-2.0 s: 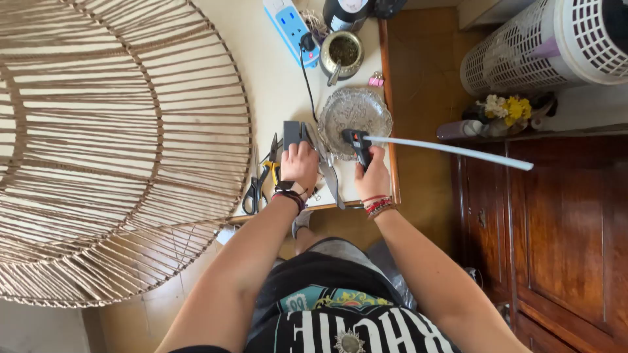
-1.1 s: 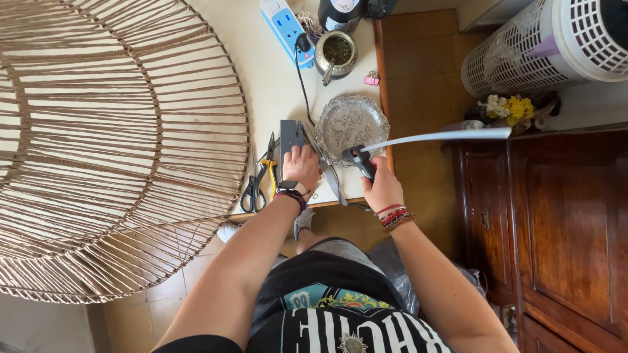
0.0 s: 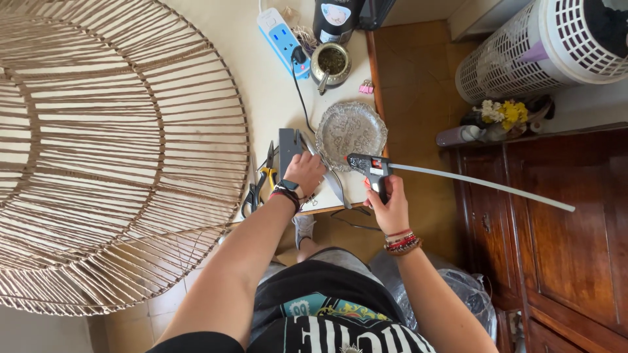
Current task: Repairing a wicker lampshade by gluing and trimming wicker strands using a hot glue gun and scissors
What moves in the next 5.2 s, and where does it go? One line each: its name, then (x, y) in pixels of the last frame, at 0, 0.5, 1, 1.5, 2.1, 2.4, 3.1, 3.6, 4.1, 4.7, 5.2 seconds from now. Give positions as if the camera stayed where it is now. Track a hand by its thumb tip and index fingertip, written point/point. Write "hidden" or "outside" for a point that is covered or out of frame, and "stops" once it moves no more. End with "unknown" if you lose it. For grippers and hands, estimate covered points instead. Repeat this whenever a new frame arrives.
black hot glue gun with glue stick: (371, 168) (381, 166) (366, 180) (359, 183) (343, 224) (344, 217) (319, 236) (337, 221) (319, 242) stops
loose tan wicker strand: (308, 199) (310, 176) (295, 194) (275, 209) (253, 241) (242, 252) (337, 254) (215, 238) (220, 277) (232, 276) (237, 272)
left hand: (323, 174)/(319, 170) (311, 156)/(311, 153) (277, 180)/(279, 177) (268, 201)/(286, 214) (245, 235)/(244, 257) (236, 248)/(236, 261) (344, 235)/(356, 234) (207, 233)/(219, 244) (211, 270)/(209, 288) (225, 268)/(217, 288) (231, 267)/(224, 286)
right hand: (369, 191)/(380, 180) (376, 187)/(384, 170) (377, 179)/(367, 197) (352, 218)/(351, 223) (333, 248)/(330, 246) (333, 236)/(332, 248) (309, 246)/(323, 239) (331, 245)/(326, 220) (313, 266)/(310, 240) (319, 263)/(321, 248) (318, 263)/(323, 258)

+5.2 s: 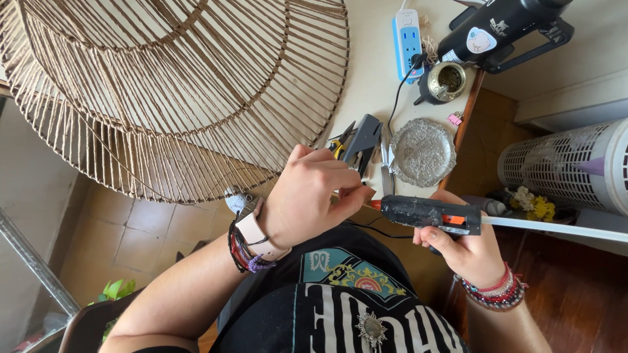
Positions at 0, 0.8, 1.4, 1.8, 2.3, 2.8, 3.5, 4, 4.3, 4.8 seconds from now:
black hot glue gun with glue stick: (430, 214) (427, 225) (410, 206) (420, 204) (414, 203) (414, 201) (412, 202) (420, 213) (396, 206) (403, 196)
loose tan wicker strand: (368, 196) (478, 226) (419, 187) (354, 189) (356, 189) (359, 188) (358, 188) (458, 211) (446, 209) (398, 167)
left hand: (365, 189)/(347, 203) (479, 214)/(464, 216) (424, 173)/(419, 184) (354, 179)/(340, 187) (354, 180)/(340, 187) (357, 177)/(343, 186) (358, 179)/(343, 186) (461, 202)/(441, 201) (451, 196)/(440, 209) (400, 154)/(411, 163)
right hand: (421, 227)/(419, 227) (401, 217)/(408, 231) (404, 222)/(407, 225) (415, 217)/(413, 224) (409, 216)/(415, 230) (410, 213)/(418, 231) (408, 214)/(416, 237) (388, 209)/(395, 224) (384, 213)/(396, 231) (398, 210)/(402, 226)

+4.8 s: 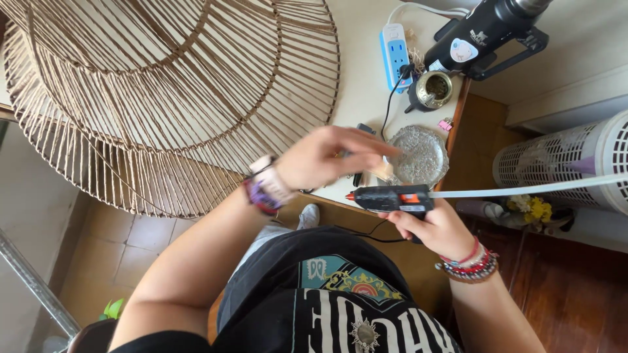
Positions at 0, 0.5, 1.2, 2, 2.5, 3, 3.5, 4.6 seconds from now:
black hot glue gun with glue stick: (392, 199) (406, 198) (404, 199) (415, 186) (335, 164) (330, 175) (341, 183) (365, 166)
loose tan wicker strand: (384, 171) (346, 193) (349, 191) (337, 175) (354, 191) (348, 216) (360, 225) (377, 208)
left hand: (385, 158)/(396, 167) (344, 184)/(333, 194) (349, 183)/(334, 192) (335, 170)/(333, 184) (347, 191)/(362, 193) (345, 210)/(352, 213) (357, 219)/(358, 218) (375, 199)/(379, 209)
right hand: (389, 212)/(394, 229) (401, 209)/(403, 229) (400, 210)/(408, 232) (408, 201)/(389, 208) (390, 211)/(381, 207) (377, 195)/(372, 192) (382, 191)/(382, 217) (346, 201)/(348, 180)

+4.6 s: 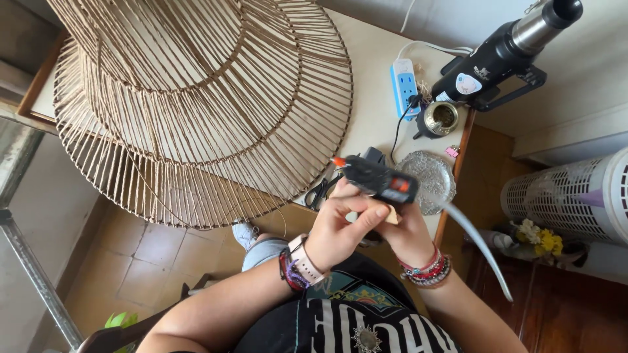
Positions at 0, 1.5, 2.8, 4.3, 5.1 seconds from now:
black hot glue gun with glue stick: (379, 179) (400, 207) (395, 206) (427, 189) (409, 185)
loose tan wicker strand: (391, 216) (334, 207) (335, 206) (379, 169) (247, 119)
left hand: (388, 208)/(392, 217) (326, 200)/(315, 214) (332, 198)/(320, 214) (373, 167)/(372, 179) (247, 115)/(256, 122)
right hand: (359, 212)/(362, 193) (397, 220)/(399, 243) (391, 216)/(403, 245) (435, 190)/(416, 194) (364, 191)/(390, 188)

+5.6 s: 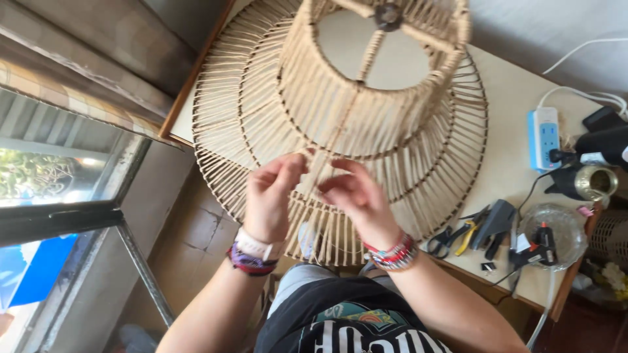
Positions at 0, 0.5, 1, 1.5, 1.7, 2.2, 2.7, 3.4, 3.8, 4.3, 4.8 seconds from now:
loose tan wicker strand: (307, 157) (352, 158) (352, 161) (353, 161) (353, 162) (353, 164) (354, 164) (353, 164) (355, 159) hidden hidden
left hand: (301, 156)/(311, 161) (345, 146)/(351, 149) (349, 142)/(356, 150) (346, 145)/(355, 153) (343, 146)/(361, 146) (344, 148)/(358, 147) (346, 151)/(358, 145) (350, 149)/(358, 142) (343, 143)/(363, 137) (337, 170)/(318, 167) (441, 269)/(451, 260)
right hand: (326, 191)/(330, 163) (365, 184)/(349, 194) (360, 184)/(343, 198) (357, 184)/(341, 199) (357, 186)/(341, 200) (360, 187)/(344, 200) (363, 185)/(348, 199) (359, 180)/(344, 197) (361, 179)/(348, 193) (398, 210)/(394, 203) (427, 250)/(436, 246)

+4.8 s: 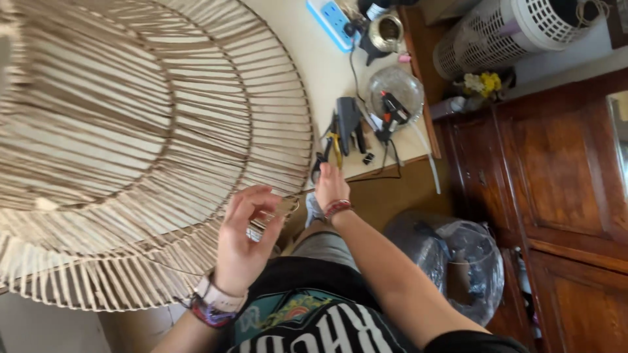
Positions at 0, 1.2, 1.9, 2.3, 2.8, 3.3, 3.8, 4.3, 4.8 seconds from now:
black-handled scissors: (321, 163) (191, 203) (165, 188) (165, 178) (112, 156) (175, 183) (121, 159) (133, 152) (138, 150)
loose tan wicker strand: hidden (32, 190) outside (27, 202) (59, 204) (78, 186) (69, 187) (84, 184) (94, 182)
left hand: (278, 217)/(279, 203) (63, 190)/(43, 191) (14, 198)/outside (21, 224)/(18, 194) (43, 223)/(2, 197) (58, 191)/(95, 179) (60, 187)/(90, 197) (65, 185)/(92, 180) (79, 183)/(102, 174)
right hand: (319, 179)/(322, 170) (187, 244)/(174, 211) (174, 223)/(148, 198) (166, 210)/(145, 186) (87, 201)/(84, 169) (162, 221)/(153, 190) (80, 191)/(77, 165) (87, 183)/(92, 159) (92, 181)/(104, 155)

